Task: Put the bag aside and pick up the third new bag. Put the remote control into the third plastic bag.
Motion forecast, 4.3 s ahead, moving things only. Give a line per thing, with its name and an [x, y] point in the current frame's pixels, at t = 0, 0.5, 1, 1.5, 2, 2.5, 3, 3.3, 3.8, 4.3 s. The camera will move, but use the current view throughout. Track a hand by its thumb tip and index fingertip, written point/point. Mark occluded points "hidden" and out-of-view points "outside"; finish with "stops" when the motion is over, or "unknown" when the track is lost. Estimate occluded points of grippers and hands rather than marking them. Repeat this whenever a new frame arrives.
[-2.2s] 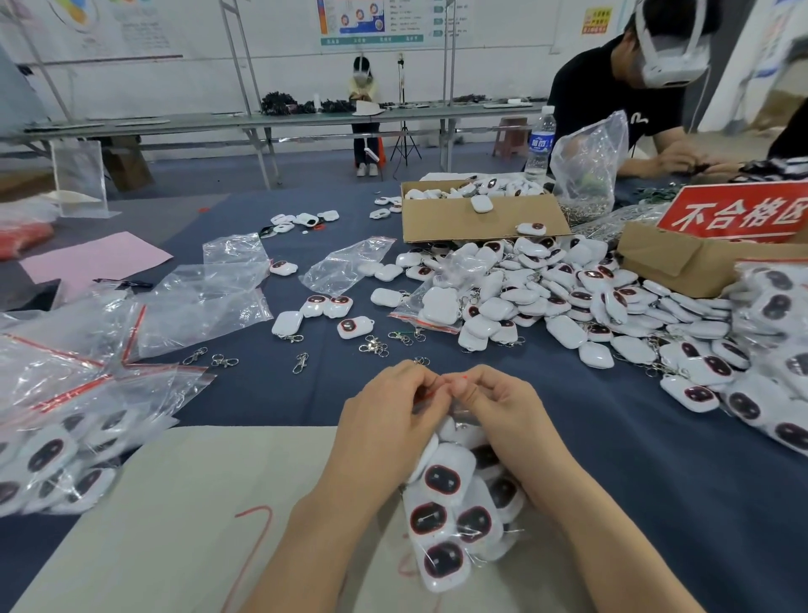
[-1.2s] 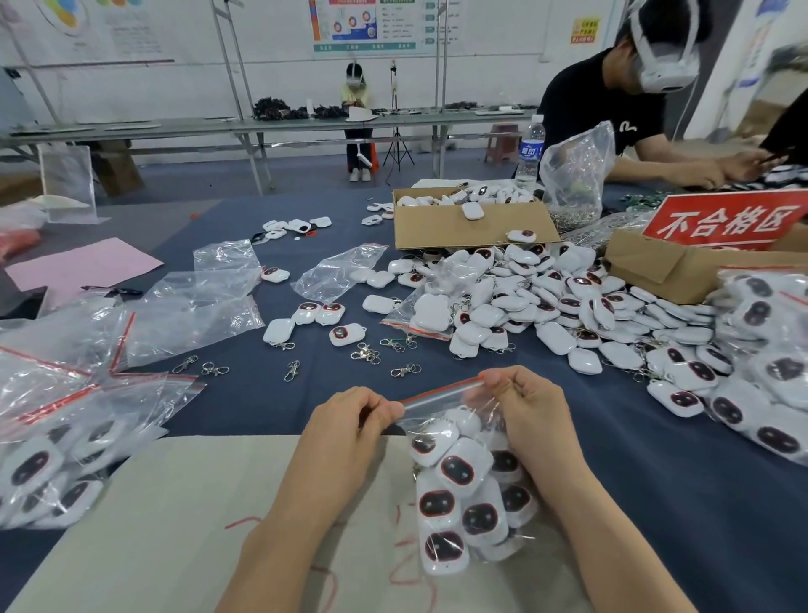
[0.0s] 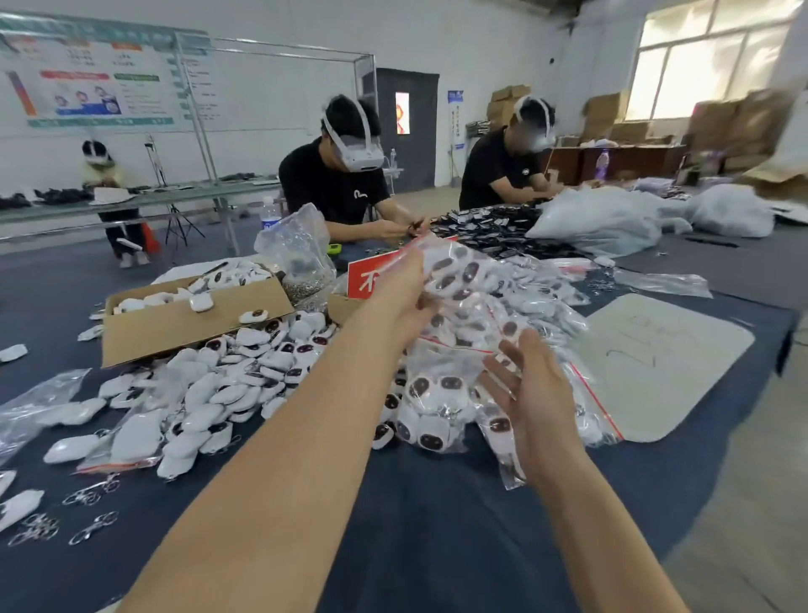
clear zip bag full of white remotes: [457, 278] [460, 308] stops
clear zip bag with red seal: outside outside outside outside outside outside [124, 459] [229, 551] [259, 534] [263, 546]
left hand: [432, 248]/[437, 263] [233, 384]/[237, 365] outside outside outside outside [161, 447]/[184, 440] [155, 578]/[176, 569] [148, 592]/[154, 584] [149, 581]/outside
right hand: [521, 332]/[513, 321] [260, 410]/[246, 394] outside outside outside outside [142, 471]/[144, 416] [127, 485]/[108, 463] [175, 519]/[157, 518] [178, 494]/[183, 478]

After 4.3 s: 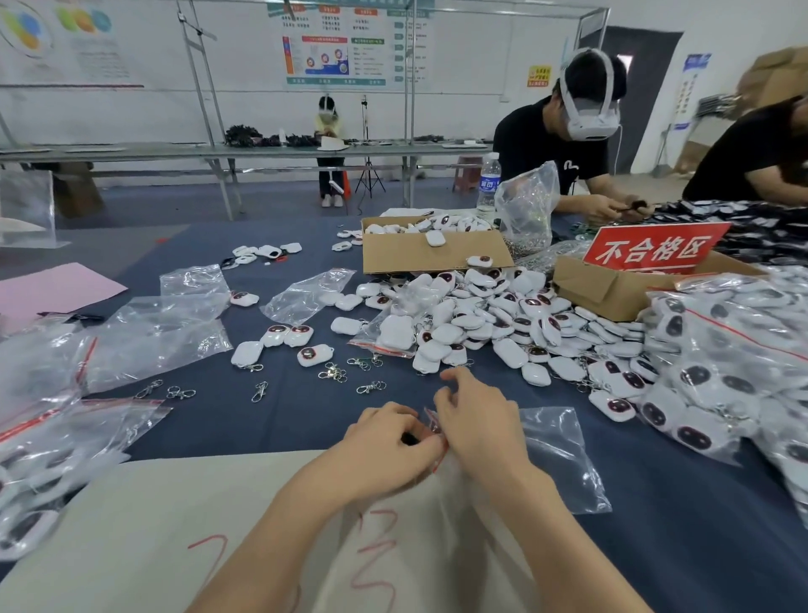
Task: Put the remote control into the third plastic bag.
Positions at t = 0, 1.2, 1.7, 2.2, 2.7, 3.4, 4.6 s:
white keychain remote with dark red button panel: [434, 350] [434, 350] [406, 370] [408, 368] stops
left hand: [443, 442]/[441, 472] [411, 331]/[405, 365] [397, 352]/[418, 352] [405, 359]/[420, 353] [405, 360]/[421, 353] [417, 373]/[428, 354] [406, 371]/[410, 362]
right hand: [447, 386]/[442, 376] [438, 338]/[436, 319] [411, 358]/[405, 348] [416, 363]/[412, 350] [417, 361]/[415, 354] [418, 361]/[417, 356] [417, 372]/[417, 363]

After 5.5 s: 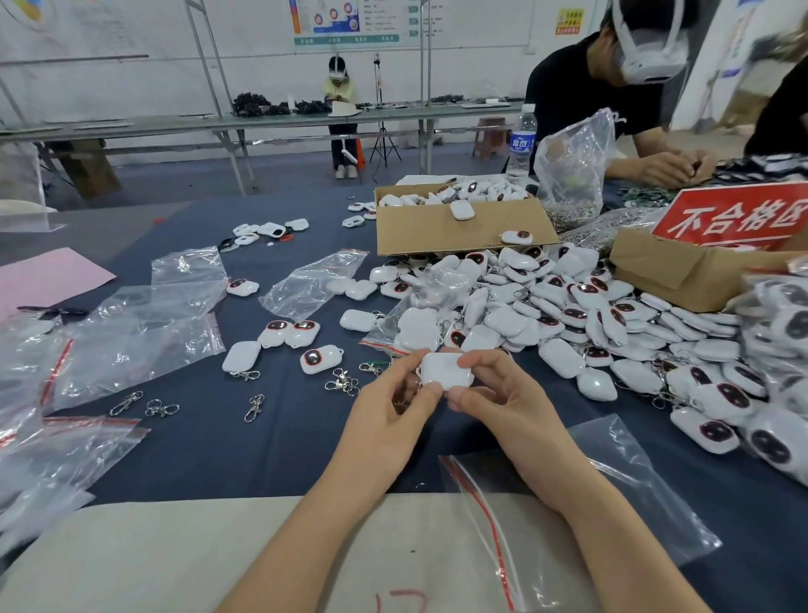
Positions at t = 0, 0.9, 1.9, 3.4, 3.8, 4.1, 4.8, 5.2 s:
clear zip bag with red seal: [583, 503] [583, 503] [583, 503] [583, 503] [583, 503] [583, 503] [583, 503] [597, 515]
white keychain remote with dark red button panel: [446, 370] [445, 375] [441, 386] [434, 384] [440, 388] [444, 379] [439, 373] [431, 459]
left hand: [436, 381]/[437, 348] [424, 383]/[439, 371] [430, 379]/[445, 374] [440, 370]/[455, 368] [428, 370]/[452, 377] [432, 379]/[449, 357] [422, 366]/[440, 361] [422, 434]/[426, 436]
right hand: [449, 392]/[455, 370] [457, 383]/[456, 374] [447, 381]/[432, 359] [451, 373]/[434, 364] [452, 374]/[435, 363] [459, 372]/[444, 353] [461, 363]/[445, 353] [468, 378]/[450, 369]

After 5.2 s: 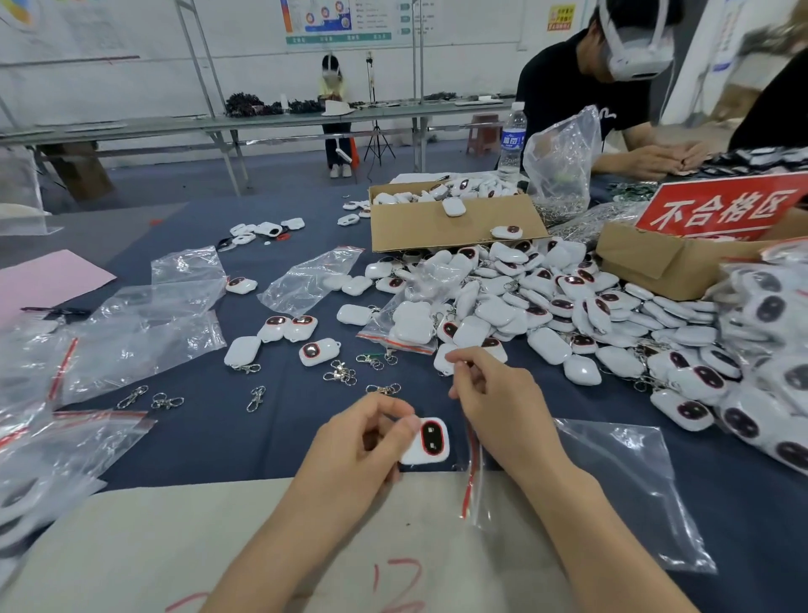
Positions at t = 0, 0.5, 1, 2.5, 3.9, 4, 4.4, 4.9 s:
clear zip bag with red seal: [578, 487] [588, 500] [588, 508] [582, 494] stops
white keychain remote with dark red button panel: [425, 441] [467, 460] [500, 476] [526, 519] stops
white keychain remote with dark red button panel: [318, 351] [318, 351] [318, 351] [341, 347] [278, 358] stops
left hand: [416, 417]/[420, 419] [461, 438]/[467, 428] [487, 459]/[493, 432] [346, 350]/[348, 324] [449, 349]/[444, 359] [437, 348]/[445, 373] [444, 356]/[464, 357] [441, 356]/[455, 358]
right hand: [460, 366]/[442, 358] [479, 355]/[465, 351] [504, 347]/[486, 345] [449, 360]/[432, 355] [485, 351]/[473, 336] [467, 349]/[461, 340] [459, 354]/[446, 329] [459, 359]/[449, 346]

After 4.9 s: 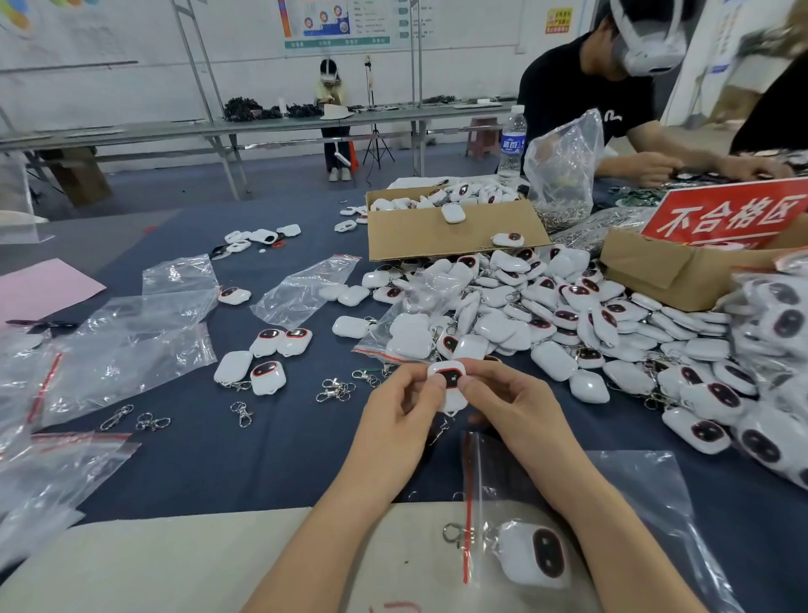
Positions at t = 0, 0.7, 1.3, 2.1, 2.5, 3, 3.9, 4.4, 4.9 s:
left hand: [440, 374]/[455, 377] [439, 373]/[458, 370] [445, 376]/[464, 363] [454, 388]/[465, 364] [442, 390]/[449, 375] [434, 390]/[446, 372] [431, 386]/[442, 353] [446, 384]/[453, 345] [433, 387]/[452, 360]
right hand: [459, 377]/[449, 364] [460, 372]/[454, 364] [462, 373]/[456, 365] [463, 376]/[454, 364] [451, 393]/[446, 371] [450, 398]/[446, 379] [452, 390]/[447, 379] [450, 388]/[454, 359] [462, 389]/[451, 371]

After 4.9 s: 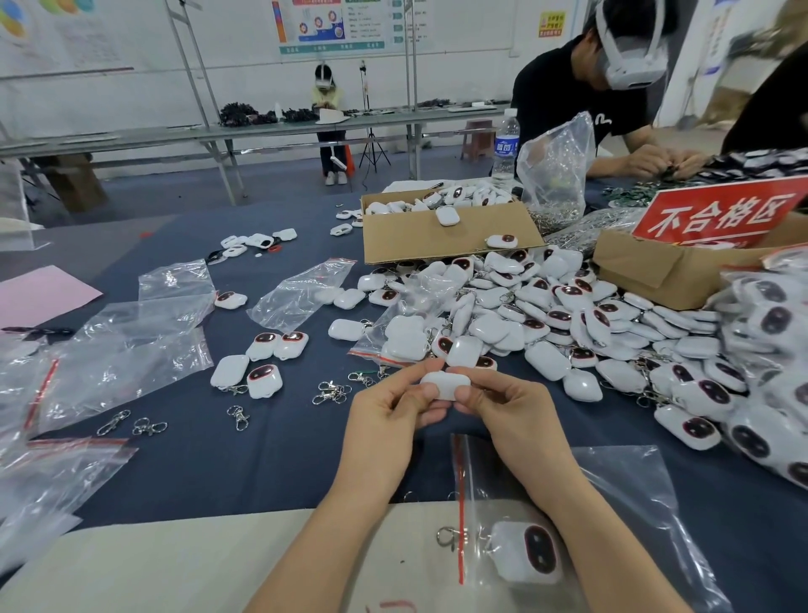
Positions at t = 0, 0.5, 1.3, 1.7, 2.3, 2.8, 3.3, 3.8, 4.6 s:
white keychain remote with dark red button panel: [444, 386] [441, 383] [447, 383] [441, 386] [440, 392] [444, 378] [440, 385] [441, 367] [428, 380]
left hand: [428, 388]/[446, 362] [429, 389]/[443, 369] [440, 382]/[453, 365] [441, 376]/[443, 371] [437, 374]/[458, 369] [440, 376]/[449, 352] [430, 372]/[445, 355] [435, 377]/[432, 338] [453, 380]/[444, 365]
right hand: [456, 390]/[446, 372] [455, 385]/[445, 369] [452, 387]/[454, 376] [451, 379]/[447, 372] [442, 382]/[453, 393] [452, 379]/[445, 352] [448, 384]/[440, 359] [445, 383]/[445, 342] [448, 384]/[415, 378]

